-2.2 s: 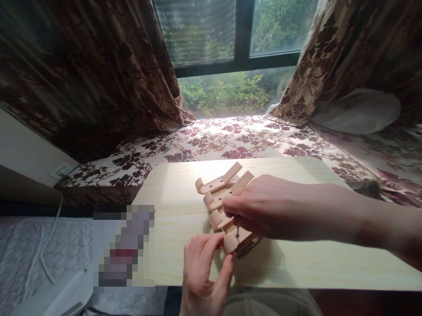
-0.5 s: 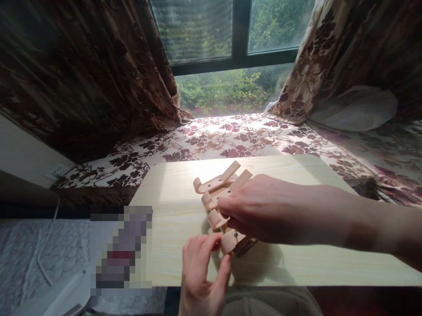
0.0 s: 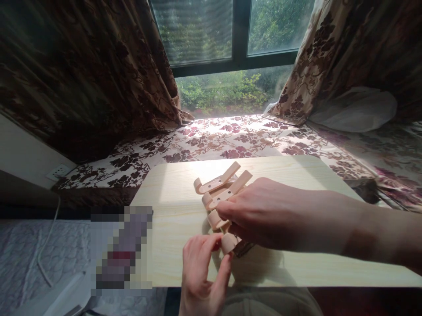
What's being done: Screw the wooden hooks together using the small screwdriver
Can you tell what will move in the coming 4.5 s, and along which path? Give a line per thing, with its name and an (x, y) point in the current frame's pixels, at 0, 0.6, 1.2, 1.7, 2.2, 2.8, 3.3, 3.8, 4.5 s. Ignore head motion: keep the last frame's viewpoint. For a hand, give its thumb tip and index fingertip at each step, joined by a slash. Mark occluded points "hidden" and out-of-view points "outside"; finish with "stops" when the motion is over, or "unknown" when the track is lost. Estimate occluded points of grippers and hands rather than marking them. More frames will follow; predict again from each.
wooden hook rack: (226, 204) (228, 208) (235, 219) (234, 231) (229, 231) (228, 227) stops
small screwdriver: (234, 226) (237, 236) (241, 246) (239, 256) (236, 268) (235, 262) (234, 266) (233, 270) (234, 266)
left hand: (222, 254)/(222, 240) (212, 262)/(218, 247) (216, 268)/(222, 252) (213, 289)/(221, 273) (213, 282)/(221, 276) (213, 285)/(221, 277) (213, 286)/(221, 279) (213, 285)/(220, 278) (211, 283)/(219, 275)
right hand: (237, 226)/(244, 230) (236, 242)/(235, 246) (249, 243)/(252, 249) (244, 272)/(245, 272) (249, 266)/(250, 277) (244, 259)/(245, 266) (231, 276)/(238, 281) (240, 274)/(249, 285) (242, 267)/(246, 272)

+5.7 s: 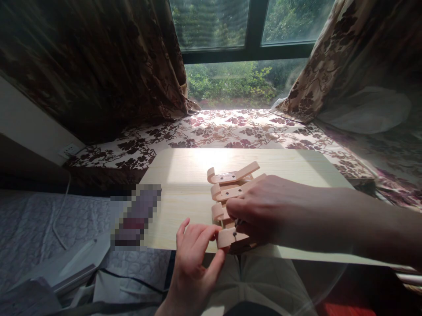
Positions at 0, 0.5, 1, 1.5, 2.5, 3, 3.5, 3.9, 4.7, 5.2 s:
wooden hook rack: (233, 200) (232, 200) (233, 199) (234, 200) (233, 198) (232, 207) (229, 212) (232, 213) (237, 230) (232, 226)
small screwdriver: (237, 223) (235, 221) (239, 219) (236, 224) (230, 221) (228, 228) (226, 236) (225, 243) (228, 254) (226, 258)
left hand: (215, 243)/(223, 236) (215, 244)/(222, 237) (216, 242)/(223, 235) (215, 242)/(221, 232) (208, 243)/(218, 229) (207, 252)/(218, 240) (204, 258)/(215, 245) (204, 262)/(215, 246) (197, 277)/(206, 258) (203, 282)/(211, 266)
right hand: (244, 221)/(249, 225) (240, 220)/(242, 224) (241, 223)/(241, 222) (240, 234)/(245, 230) (234, 231)/(237, 225) (234, 245)/(239, 246) (226, 234)/(232, 236) (227, 240)/(230, 237) (226, 257)/(229, 253) (230, 258)/(233, 256)

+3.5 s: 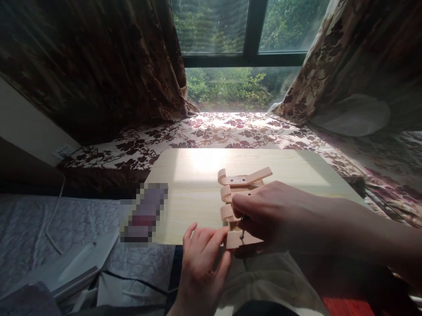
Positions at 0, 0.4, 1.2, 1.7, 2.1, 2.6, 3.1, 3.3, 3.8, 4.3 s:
wooden hook rack: (242, 203) (245, 204) (250, 219) (245, 216) stops
small screwdriver: (244, 222) (244, 229) (247, 238) (246, 242) (248, 242) (248, 240) (250, 242) (249, 244) (251, 247) (250, 243)
left hand: (221, 246)/(231, 233) (221, 249)/(231, 234) (216, 264)/(223, 245) (222, 268)/(229, 252) stops
right hand: (245, 221)/(250, 222) (245, 227)/(247, 223) (247, 240)/(248, 237) (250, 240)/(253, 239) (250, 246)/(249, 240) (250, 247)/(252, 243) (250, 249)/(251, 243) (251, 248)/(249, 243) (254, 251)/(255, 251) (252, 245)/(253, 241)

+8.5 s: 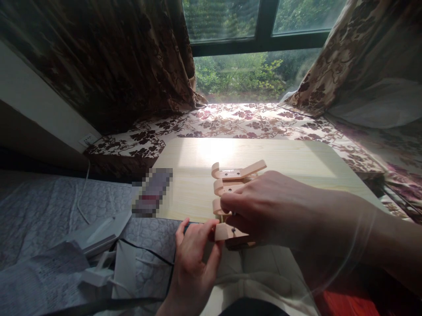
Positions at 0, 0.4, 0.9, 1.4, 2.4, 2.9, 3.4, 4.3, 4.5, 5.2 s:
small screwdriver: (234, 217) (234, 216) (235, 217) (236, 217) (236, 217) (235, 217) (236, 216) (242, 211) stops
left hand: (216, 240)/(220, 227) (215, 240)/(220, 227) (215, 239)/(220, 227) (215, 240)/(221, 227) (215, 239)/(221, 227) (215, 240)/(221, 227) (216, 240)/(221, 226) (220, 231)/(226, 217) stops
right hand: (234, 220)/(238, 217) (234, 220)/(238, 218) (236, 229)/(237, 221) unknown

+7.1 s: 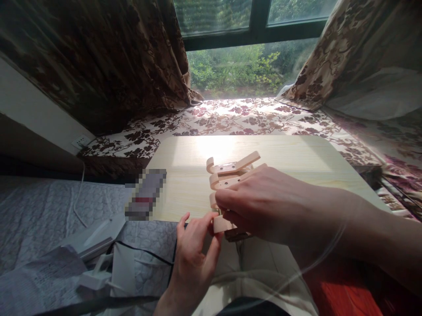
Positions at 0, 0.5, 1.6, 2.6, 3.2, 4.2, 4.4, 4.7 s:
right hand: (230, 211)/(236, 213) (231, 210)/(236, 212) (233, 213)/(235, 211) (231, 214)/(235, 213) (230, 209)/(236, 208) (233, 210)/(242, 207) (234, 214)/(242, 215) (235, 213)/(241, 211)

